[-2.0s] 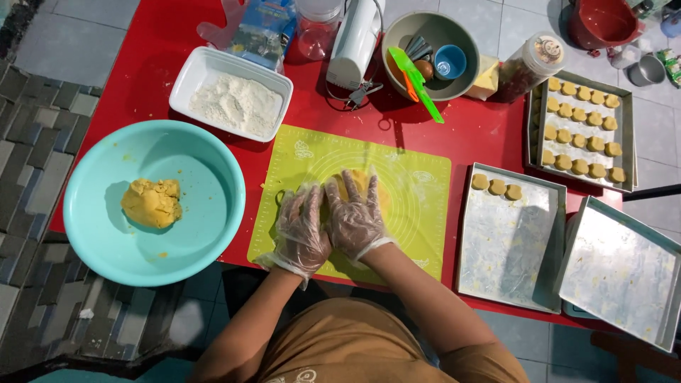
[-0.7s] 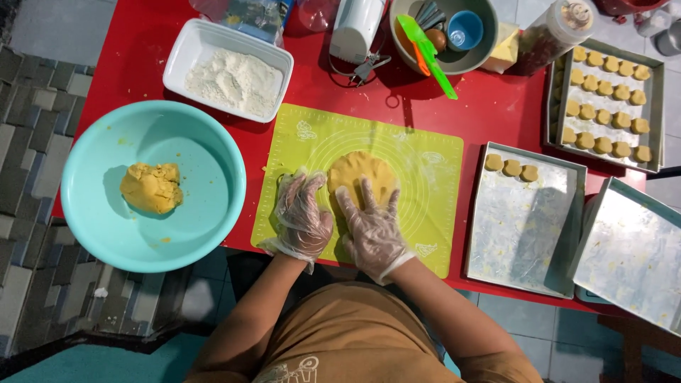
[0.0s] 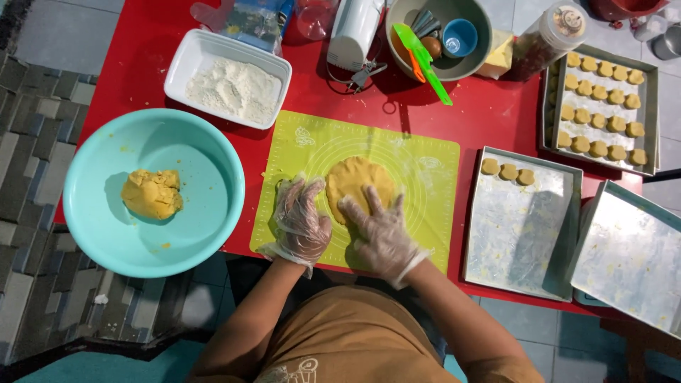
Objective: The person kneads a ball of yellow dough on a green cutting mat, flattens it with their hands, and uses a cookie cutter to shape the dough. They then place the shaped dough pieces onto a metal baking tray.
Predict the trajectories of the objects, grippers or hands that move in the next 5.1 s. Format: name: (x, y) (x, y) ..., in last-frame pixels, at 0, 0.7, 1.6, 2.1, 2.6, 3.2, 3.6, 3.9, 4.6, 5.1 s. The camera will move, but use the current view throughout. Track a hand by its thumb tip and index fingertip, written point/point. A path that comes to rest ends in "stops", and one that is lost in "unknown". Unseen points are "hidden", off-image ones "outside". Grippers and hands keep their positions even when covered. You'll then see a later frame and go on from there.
left hand: (317, 209)/(321, 179) (343, 212)/(331, 180) (358, 217)/(328, 174) (339, 202)/(321, 175) (348, 208)/(329, 175) (349, 185)/(349, 170) (371, 151)/(372, 127) (374, 153)/(390, 129) (349, 150)/(365, 116) (380, 144)/(404, 121)
right hand: (363, 235)/(340, 197) (368, 223)/(374, 188) (359, 232)/(381, 164) (350, 235)/(372, 171) (346, 228)/(370, 174) (419, 227)/(406, 224) (417, 230)/(404, 227) (423, 232)/(407, 227) (427, 231)/(408, 226) (420, 235)/(403, 230)

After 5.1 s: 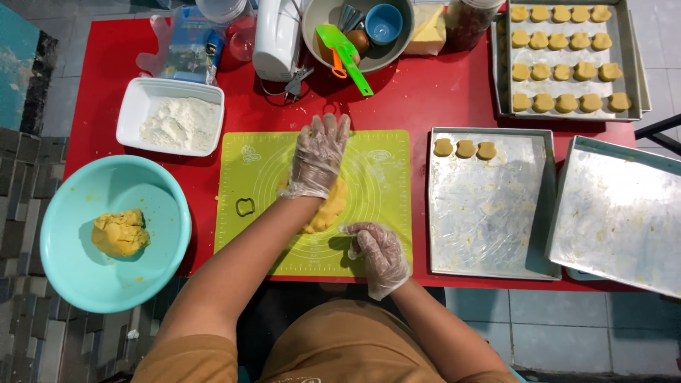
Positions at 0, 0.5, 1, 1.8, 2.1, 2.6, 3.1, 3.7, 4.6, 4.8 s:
flattened yellow dough disc: (317, 200) (315, 199) (315, 196) (318, 202) (317, 199) (317, 195) (313, 201) (309, 197) (299, 206) (307, 202)
left hand: (328, 148)/(343, 121) (313, 152)/(319, 112) (319, 150)/(325, 107) (350, 137)/(355, 105) (320, 120)/(321, 100) (327, 167)/(341, 139) (332, 150)/(315, 139) (359, 179)/(367, 167) (304, 240)/(295, 220) (297, 243)/(291, 227)
right hand: (362, 233)/(349, 231) (357, 232)/(347, 231) (354, 234)/(344, 234) (352, 233)/(343, 234) (355, 233)/(345, 233) (353, 230)/(343, 229) (357, 228)/(346, 228) (365, 224)/(352, 222) (305, 191)/(309, 174) (279, 181)/(281, 165)

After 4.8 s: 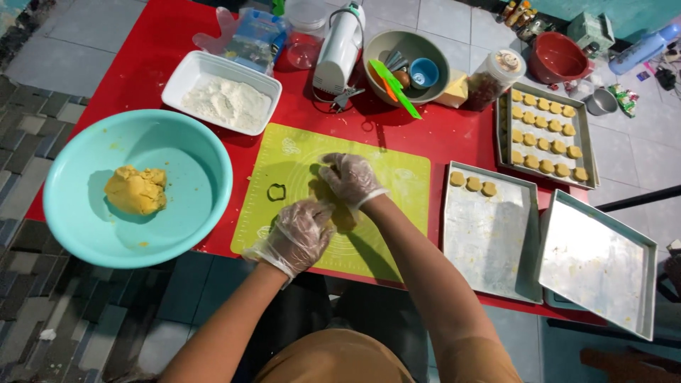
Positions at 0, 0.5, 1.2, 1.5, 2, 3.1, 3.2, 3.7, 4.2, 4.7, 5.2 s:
left hand: (333, 230)/(329, 216) (324, 228)/(323, 217) (325, 229)/(328, 211) (313, 216)/(318, 198) (304, 207)/(297, 181) (308, 212)/(299, 180) (307, 214)/(300, 180) (307, 215)/(308, 187) (310, 214)/(313, 186) (322, 220)/(321, 197) (367, 172)/(369, 148)
right hand: (321, 174)/(322, 160) (305, 164)/(309, 131) (310, 147)/(315, 117) (319, 148)/(319, 134) (309, 161)/(304, 130) (303, 179)/(308, 157) (309, 170)/(316, 152) (334, 215)/(335, 190) (332, 233)/(342, 187) (333, 232)/(342, 195) (377, 226)/(391, 195)

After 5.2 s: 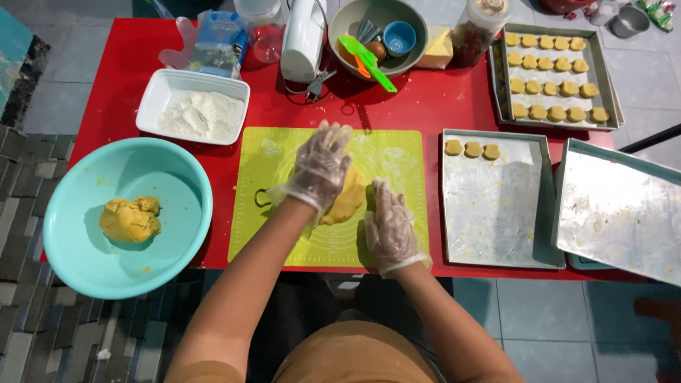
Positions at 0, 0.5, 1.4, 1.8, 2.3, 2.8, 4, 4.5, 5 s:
left hand: (350, 161)/(348, 136) (365, 160)/(361, 126) (346, 150)/(363, 126) (349, 134)/(345, 124) (372, 145)/(358, 106) (365, 142)/(352, 115) (369, 178)/(369, 150) (346, 163)/(358, 132) (338, 165)/(334, 147)
right hand: (367, 218)/(377, 182) (382, 211)/(395, 179) (385, 205)/(394, 174) (386, 204)/(395, 173) (386, 205)/(396, 174) (386, 205)/(395, 176) (391, 205)/(401, 178) stops

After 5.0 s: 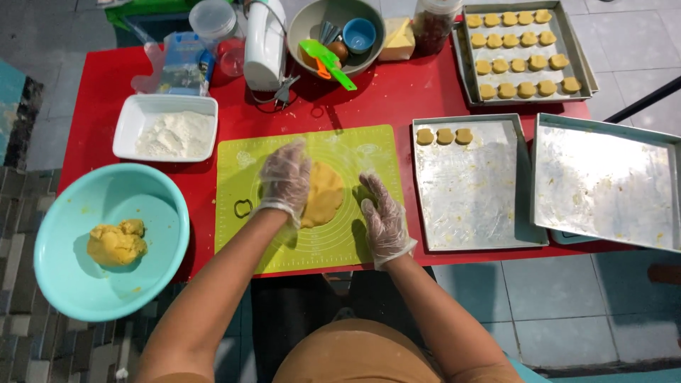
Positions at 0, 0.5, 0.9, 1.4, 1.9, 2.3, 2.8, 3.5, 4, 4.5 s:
left hand: (311, 167)/(306, 151) (345, 235)/(321, 194) (342, 239)/(327, 197) (348, 211)/(328, 182) (347, 211)/(325, 180) (342, 202)/(315, 169) (346, 196)/(321, 163) (285, 195)/(285, 178) (303, 240)/(284, 213) (302, 245)/(278, 210)
right hand: (363, 201)/(368, 174) (358, 202)/(362, 175) (357, 203)/(360, 176) (358, 202)/(361, 175) (357, 203)/(360, 176) (357, 203)/(359, 177) (358, 203)/(359, 177) (355, 205)/(357, 177) (304, 217)/(296, 179) (290, 197)/(279, 165)

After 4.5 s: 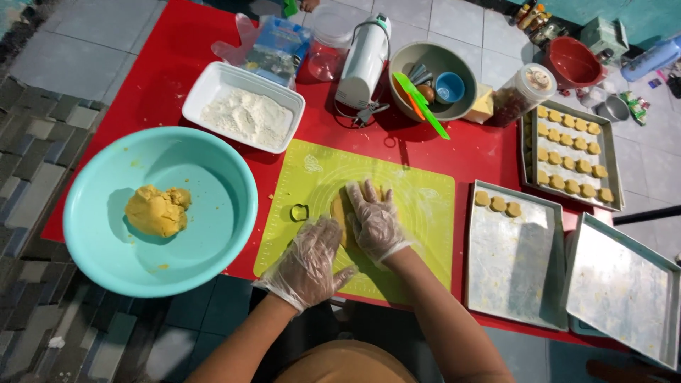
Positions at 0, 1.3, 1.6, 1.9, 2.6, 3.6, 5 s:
flattened yellow dough disc: (362, 216) (373, 218) (376, 223) (374, 219) (365, 224) (375, 224) (379, 217)
left hand: (359, 271)/(343, 228) (337, 251)/(338, 231) (331, 255)/(333, 236) (334, 250)/(332, 235) (324, 254)/(327, 232) (326, 257)/(329, 230) (416, 239)/(397, 191)
right hand: (349, 218)/(348, 183) (358, 229)/(355, 192) (397, 201)/(413, 165) (318, 206)/(343, 162) (321, 201)/(336, 171) (356, 232)/(386, 217) (443, 225)/(439, 202)

